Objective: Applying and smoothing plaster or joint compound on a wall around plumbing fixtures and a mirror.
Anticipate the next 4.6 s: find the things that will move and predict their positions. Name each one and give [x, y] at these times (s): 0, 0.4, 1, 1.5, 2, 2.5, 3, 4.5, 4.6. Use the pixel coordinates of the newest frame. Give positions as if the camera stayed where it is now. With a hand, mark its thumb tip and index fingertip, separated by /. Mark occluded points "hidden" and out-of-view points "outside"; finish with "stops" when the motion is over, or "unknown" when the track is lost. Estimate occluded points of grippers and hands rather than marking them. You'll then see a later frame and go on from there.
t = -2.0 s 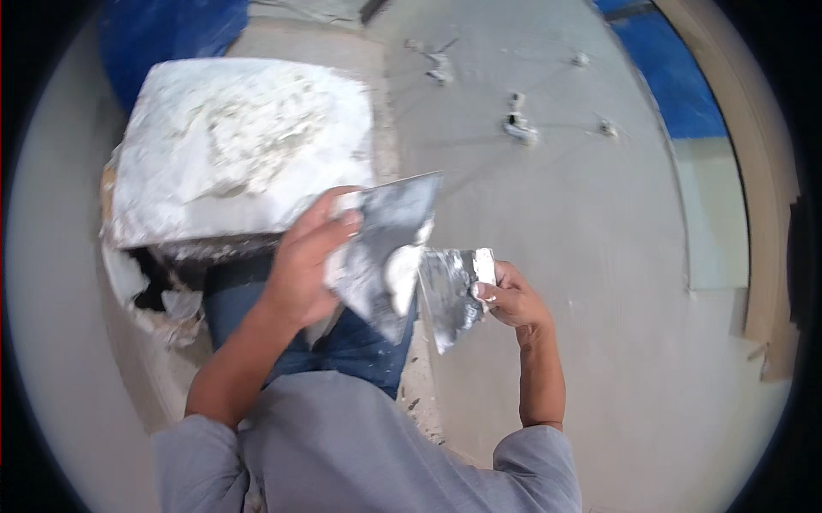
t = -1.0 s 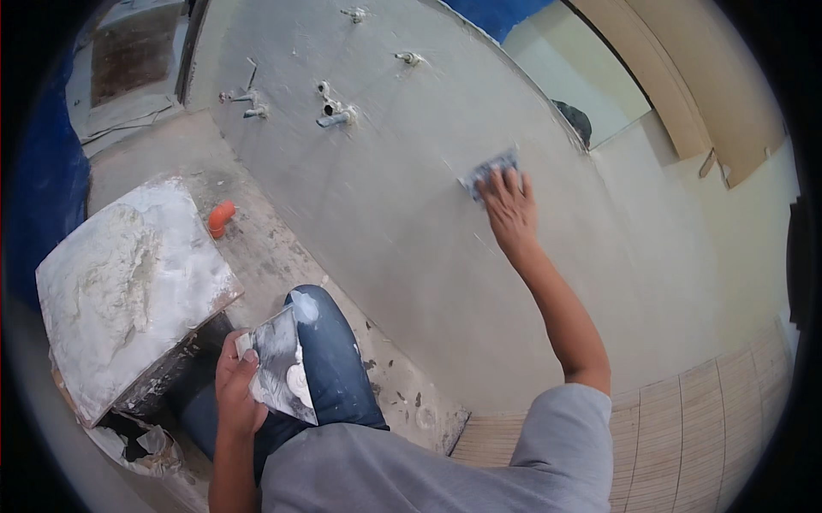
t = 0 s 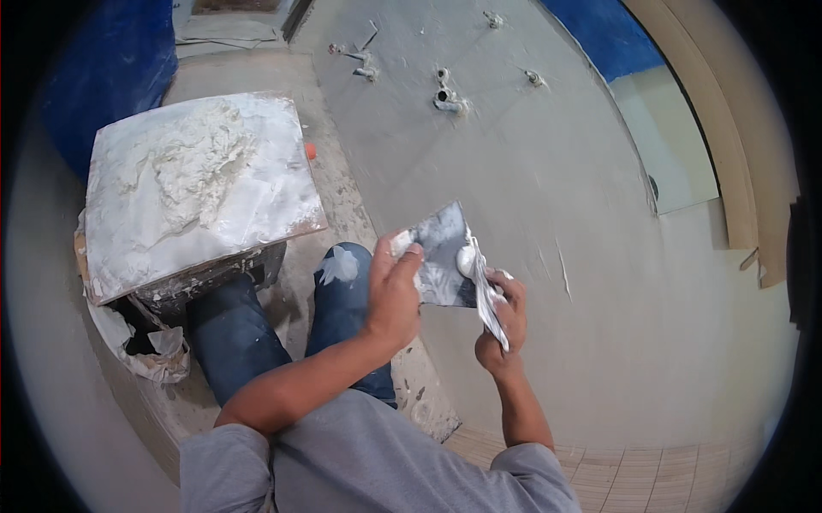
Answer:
wide metal putty scraper: [437, 259] [365, 268] [369, 280] [360, 294] [371, 299] [410, 292] [389, 267] [413, 292] [415, 292]
wide metal putty scraper: [487, 298] [524, 145] [600, 271] [518, 141] [549, 240] [568, 350] [454, 278] [518, 322] [488, 323]
left hand: [416, 246]/[418, 232] [338, 254]/[340, 222] [346, 261]/[353, 237] [341, 280]/[347, 258] [351, 282]/[356, 258] [391, 275]/[395, 259] [368, 256]/[372, 239] [394, 280]/[396, 265] [396, 281]/[399, 266]
right hand: [482, 309]/[486, 293] [524, 164]/[516, 144] [597, 292]/[598, 268] [508, 155]/[513, 138] [539, 263]/[544, 239] [572, 370]/[570, 349] [476, 304]/[453, 279] [521, 342]/[521, 318] [480, 337]/[480, 310]

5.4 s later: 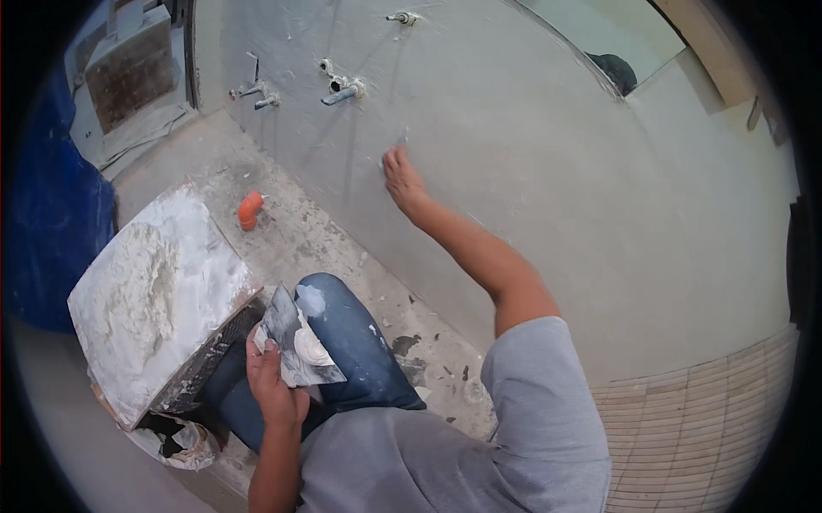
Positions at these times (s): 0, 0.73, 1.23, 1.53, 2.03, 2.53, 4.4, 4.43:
wide metal putty scraper: [295, 342] [353, 319] [350, 293] [298, 308] [316, 318] [364, 309] [326, 304] [328, 304]
wide metal putty scraper: [394, 150] [567, 322] [400, 309] [395, 177] [486, 193] [535, 284] [481, 277] [485, 278]
left hand: [272, 340]/[270, 315] [323, 313]/[325, 294] [326, 296]/[326, 280] [275, 310]/[277, 287] [289, 316]/[292, 293] [336, 304]/[337, 285] [305, 308]/[304, 293] [306, 310]/[305, 294]
right hand: [397, 182]/[396, 165] [564, 338]/[559, 319] [419, 321]/[390, 301] [406, 193]/[391, 178] [491, 219]/[484, 196] [552, 307]/[538, 281] [497, 283]/[486, 268] [503, 286]/[492, 272]

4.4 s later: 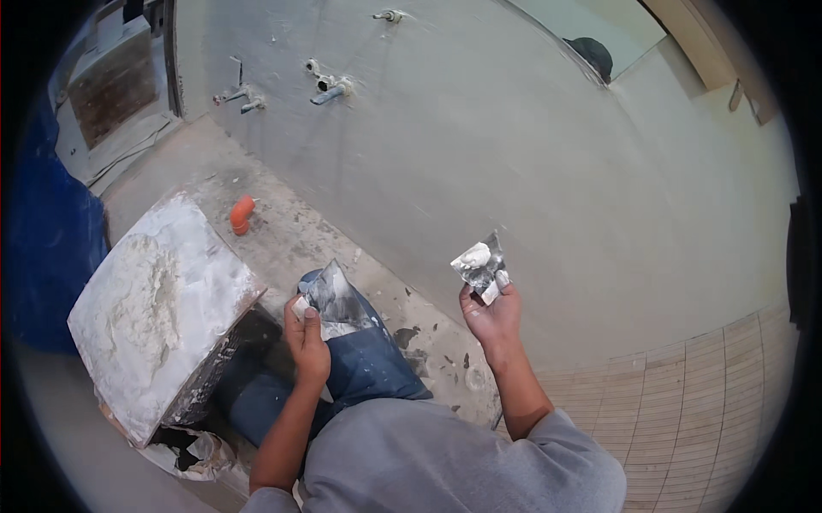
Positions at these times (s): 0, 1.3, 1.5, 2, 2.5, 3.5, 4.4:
wide metal putty scraper: [331, 301] [340, 316] [360, 291] [336, 250] [374, 251] [334, 314] [362, 309]
wide metal putty scraper: [482, 265] [511, 227] [473, 240] [438, 236] [405, 267] [485, 179] [577, 220]
left hand: [311, 308]/[308, 293] [315, 317]/[316, 304] [334, 292]/[335, 278] [303, 254]/[303, 239] [350, 276]/[350, 264] [314, 330]/[313, 316] [338, 318]/[338, 305]
right hand: [499, 271]/[488, 259] [521, 235]/[511, 221] [474, 263]/[478, 244] [444, 260]/[441, 242] [420, 263]/[406, 261] [487, 201]/[483, 182] [587, 245]/[570, 223]

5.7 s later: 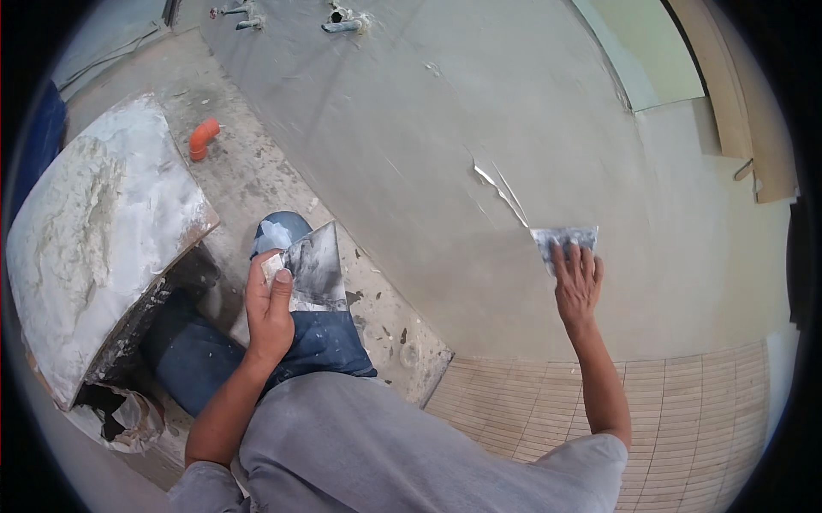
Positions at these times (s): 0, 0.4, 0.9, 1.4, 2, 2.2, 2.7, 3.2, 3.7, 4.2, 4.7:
wide metal putty scraper: [311, 272] [293, 280] [301, 274] [352, 269] [334, 248] [328, 258] [338, 267] [336, 278] [333, 280] [347, 267] [302, 241]
wide metal putty scraper: [565, 244] [420, 67] [481, 173] [514, 266] [435, 169] [423, 74] [525, 217] [456, 185] [473, 201] [465, 262] [412, 243]
left hand: [284, 270]/[286, 253] [265, 282]/[264, 265] [271, 274]/[274, 258] [332, 256]/[337, 249] [299, 238]/[308, 220] [295, 250]/[301, 230] [304, 255]/[313, 238] [308, 264]/[316, 247] [304, 268]/[313, 251] [326, 256]/[331, 245] [277, 236]/[285, 219]
right hand: [569, 271]/[558, 242] [417, 92]/[416, 68] [478, 204]/[476, 177] [526, 291]/[517, 267] [452, 199]/[430, 174] [418, 98]/[415, 76] [521, 244]/[517, 217] [456, 211]/[451, 185] [477, 226]/[475, 205] [480, 289]/[473, 263] [413, 261]/[408, 242]

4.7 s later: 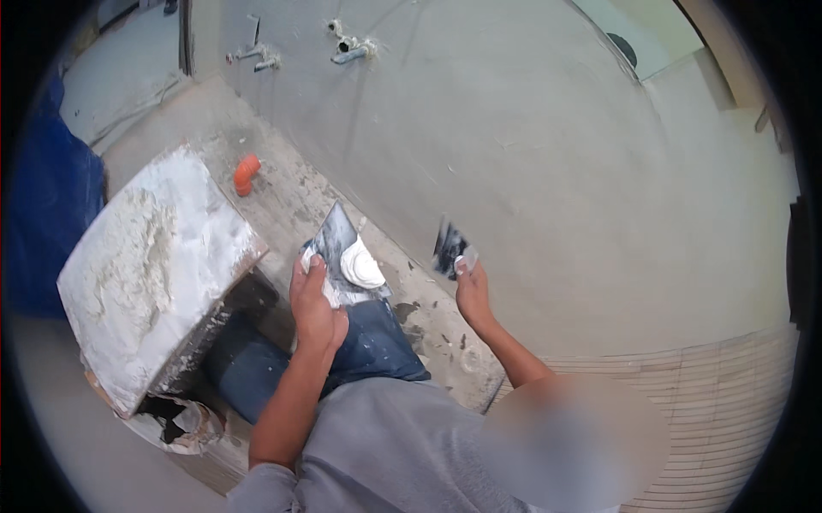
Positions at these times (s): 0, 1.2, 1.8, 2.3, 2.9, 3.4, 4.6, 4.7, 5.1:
wide metal putty scraper: [344, 260] [334, 277] [241, 266] [282, 229] [433, 290] outside hidden hidden hidden
wide metal putty scraper: [452, 250] [522, 150] [313, 219] [324, 209] [313, 283] [494, 312] [600, 378] [596, 364] hidden
left hand: [321, 258]/[327, 242] [308, 270]/[314, 251] [216, 274]/[210, 245] [248, 229]/[244, 211] [405, 282]/[398, 268] unknown
right hand: [456, 267]/[449, 250] [531, 168]/[521, 155] [352, 248]/[320, 222] [329, 227]/[328, 219] [340, 295]/[328, 294] [519, 309]/[499, 312] [614, 383]/[602, 375] [607, 370]/[595, 361] [613, 327]/[600, 323]

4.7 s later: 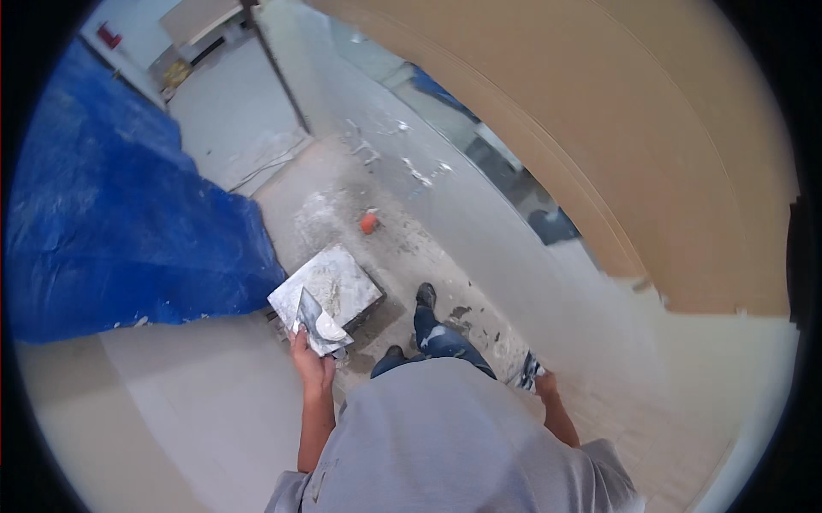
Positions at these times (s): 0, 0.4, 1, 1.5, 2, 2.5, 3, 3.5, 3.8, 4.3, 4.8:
wide metal putty scraper: [319, 324] [313, 283] [274, 159] [226, 95] [252, 54] [258, 54] [259, 56] [262, 70] [266, 73] [268, 85] [275, 87]
wide metal putty scraper: [530, 372] hidden hidden hidden hidden [322, 226] [288, 191] [270, 175] [304, 169] [318, 185] [318, 173]
left hand: [301, 327]/[301, 312] [298, 288]/[297, 276] [260, 163]/[262, 154] [216, 96]/[219, 92] [249, 48]/[259, 48] [268, 44]/[276, 49] [269, 47]/[270, 50] [266, 62]/[272, 68] [272, 64]/[279, 69] [269, 73]/[279, 78] [280, 75]/[286, 82]
right hand: [535, 378]/[533, 370] [545, 355]/[541, 350] [485, 216]/[483, 214] [422, 153]/[425, 155] [392, 120]/[395, 123] [333, 212]/[339, 217] [283, 198]/[286, 199] [266, 185]/[278, 178] [300, 180]/[313, 170] [323, 204]/[328, 184] [324, 189]/[326, 170]

